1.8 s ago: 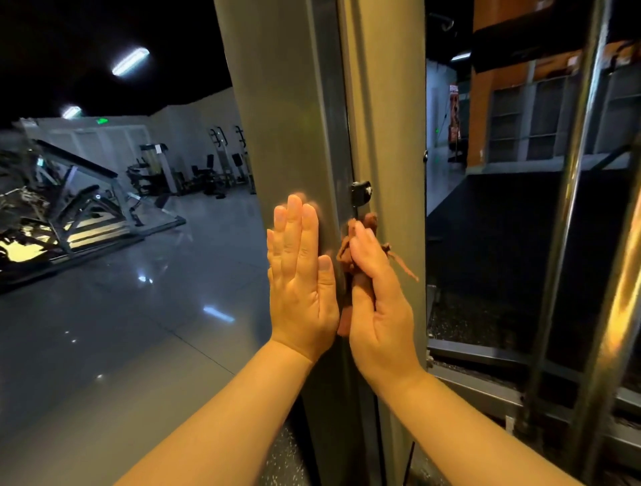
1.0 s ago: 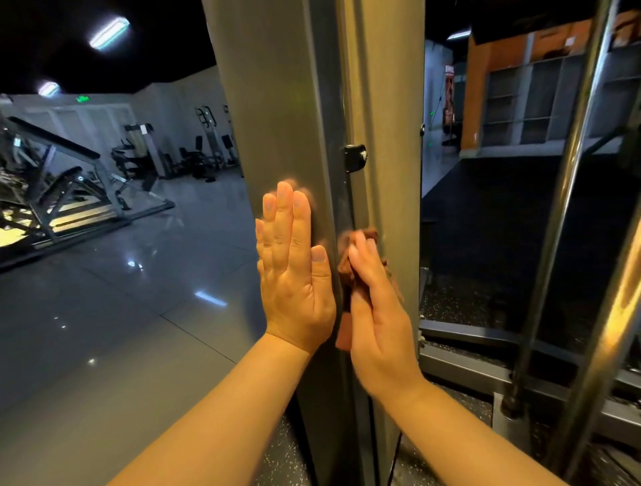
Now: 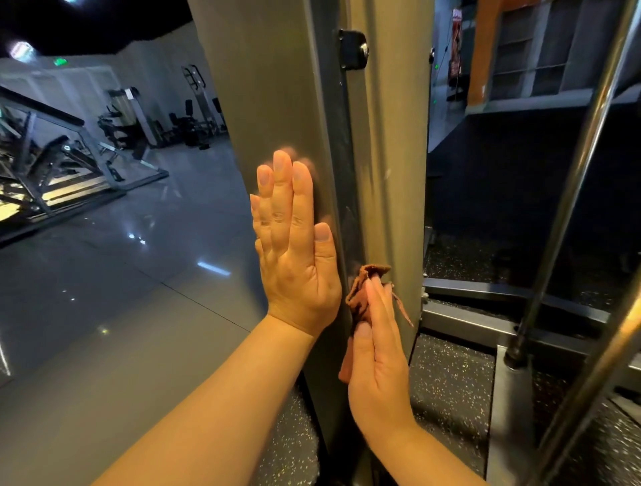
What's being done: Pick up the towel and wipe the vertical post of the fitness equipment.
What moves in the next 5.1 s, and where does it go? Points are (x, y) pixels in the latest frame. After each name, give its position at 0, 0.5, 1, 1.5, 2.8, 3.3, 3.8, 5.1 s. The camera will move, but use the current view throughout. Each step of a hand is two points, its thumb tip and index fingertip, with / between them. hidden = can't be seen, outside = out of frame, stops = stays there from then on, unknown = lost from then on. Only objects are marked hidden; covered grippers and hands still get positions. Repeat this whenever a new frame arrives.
small reddish-brown towel: (361, 296) (359, 289) (351, 231) (345, 167) (361, 288) (359, 269) (366, 338) (372, 396)
left hand: (311, 220)/(286, 172) (323, 248)/(300, 196) (308, 178)/(282, 120) (306, 162)/(276, 96) (319, 246)/(292, 198) (321, 285)/(295, 245) (327, 310)/(298, 274) (343, 382)/(326, 352)
right hand: (360, 322)/(373, 277) (365, 318)/(370, 269) (360, 260)/(355, 207) (352, 208)/(348, 137) (367, 321)/(366, 272) (369, 310)/(367, 261) (371, 370)/(371, 329) (374, 424)/(376, 386)

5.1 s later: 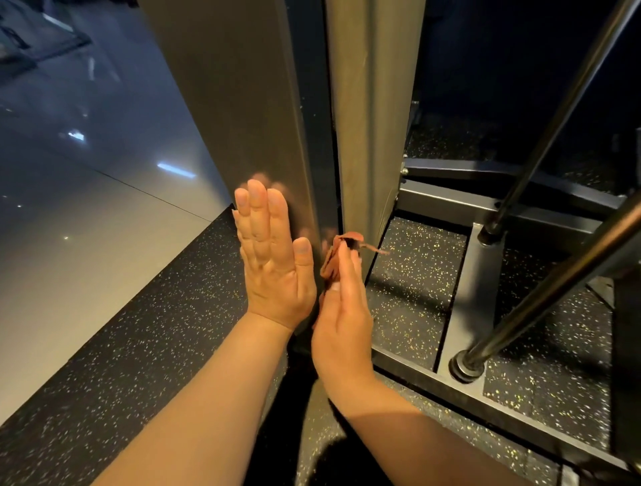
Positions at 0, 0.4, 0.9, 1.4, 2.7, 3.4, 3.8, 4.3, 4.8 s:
small reddish-brown towel: (335, 257) (306, 142) outside hidden hidden hidden hidden hidden hidden
left hand: (296, 234)/(267, 188) (283, 188)/(249, 123) outside unknown
right hand: (337, 287)/(341, 244) (321, 190)/(332, 116) outside unknown

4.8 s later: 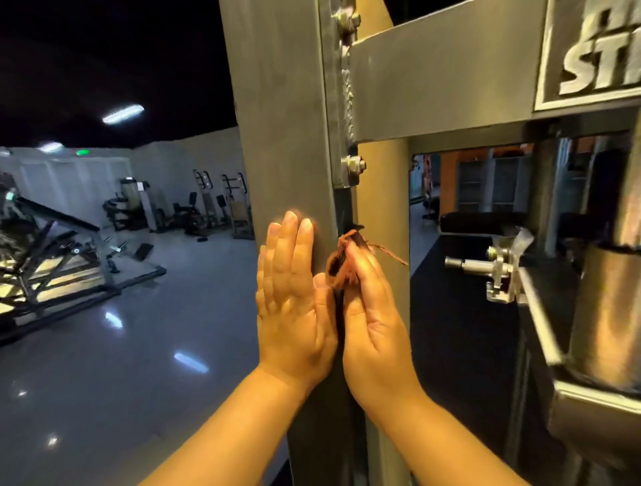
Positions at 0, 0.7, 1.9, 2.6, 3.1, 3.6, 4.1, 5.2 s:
small reddish-brown towel: (344, 263) (344, 263) (351, 341) (348, 291) (348, 308) (349, 300) (348, 314) (353, 320)
left hand: (318, 275)/(298, 227) (322, 246)/(305, 192) (319, 265)/(300, 213) (317, 266)/(293, 221) (319, 269)/(297, 222) (318, 243)/(297, 196) (316, 215)/(295, 165) (322, 297)/(300, 246)
right hand: (352, 296)/(348, 242) (353, 290)/(348, 232) (360, 360)/(354, 311) (357, 319)/(352, 267) (356, 335)/(351, 280) (358, 322)/(353, 268) (359, 335)/(349, 276) (360, 343)/(356, 290)

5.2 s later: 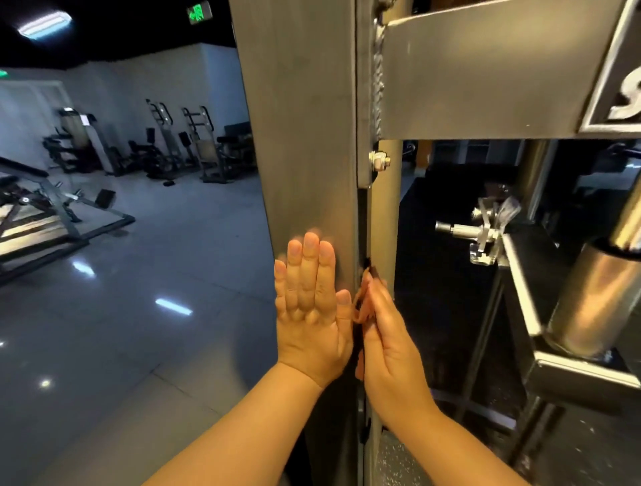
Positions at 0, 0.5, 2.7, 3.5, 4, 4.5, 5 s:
small reddish-brown towel: (365, 303) (365, 286) (386, 89) outside outside outside hidden
left hand: (338, 286)/(318, 241) (336, 239)/(320, 195) (311, 66)/outside outside outside outside unknown
right hand: (370, 321)/(368, 277) (369, 300)/(367, 257) (373, 138)/outside outside outside unknown

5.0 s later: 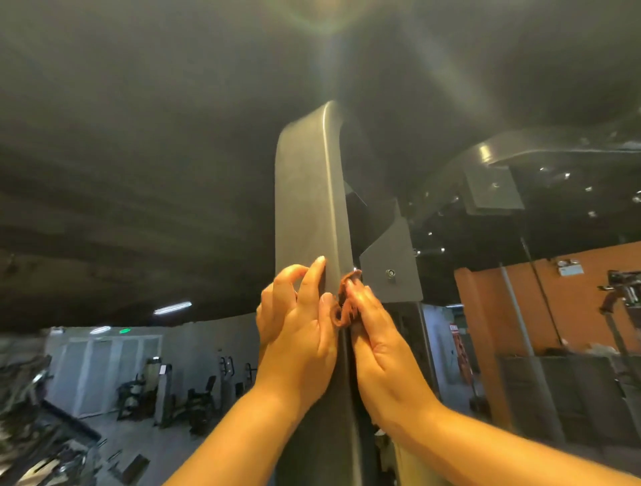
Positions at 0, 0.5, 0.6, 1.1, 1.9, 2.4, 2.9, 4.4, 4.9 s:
small reddish-brown towel: (346, 303) (339, 230) (336, 205) (334, 184) (330, 155) (337, 212) (343, 261) (342, 334) (347, 335)
left hand: (324, 294)/(320, 258) (323, 224)/(316, 193) (324, 217)/(315, 182) (320, 197)/(317, 170) (320, 200)/(313, 168) (321, 239)/(312, 202) (324, 296)/(312, 255) (324, 402)/(313, 354) (326, 333)/(314, 289)
right hand: (349, 323)/(348, 277) (343, 246)/(339, 206) (341, 221)/(336, 186) (341, 203)/(331, 170) (340, 177)/(327, 149) (345, 229)/(337, 195) (350, 283)/(344, 244) (351, 366)/(348, 313) (351, 359)/(351, 306)

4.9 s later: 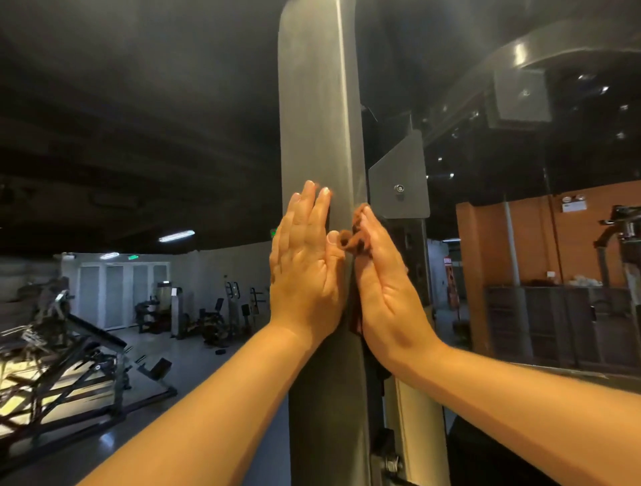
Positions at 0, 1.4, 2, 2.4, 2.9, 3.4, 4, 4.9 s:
small reddish-brown towel: (356, 234) (332, 214) (305, 145) (289, 195) (321, 83) (339, 172) (354, 318) outside
left hand: (334, 234)/(322, 191) (328, 221)/(319, 181) (300, 272)/(293, 229) (346, 231)/(298, 222) (318, 91)/(310, 55) (326, 197)/(329, 149) (335, 339)/(338, 293) outside
right hand: (359, 257)/(361, 207) (338, 237)/(333, 187) (299, 176)/(293, 158) (284, 182)/(282, 149) (335, 218)/(363, 165) (354, 219)/(361, 182) (356, 353)/(379, 313) outside

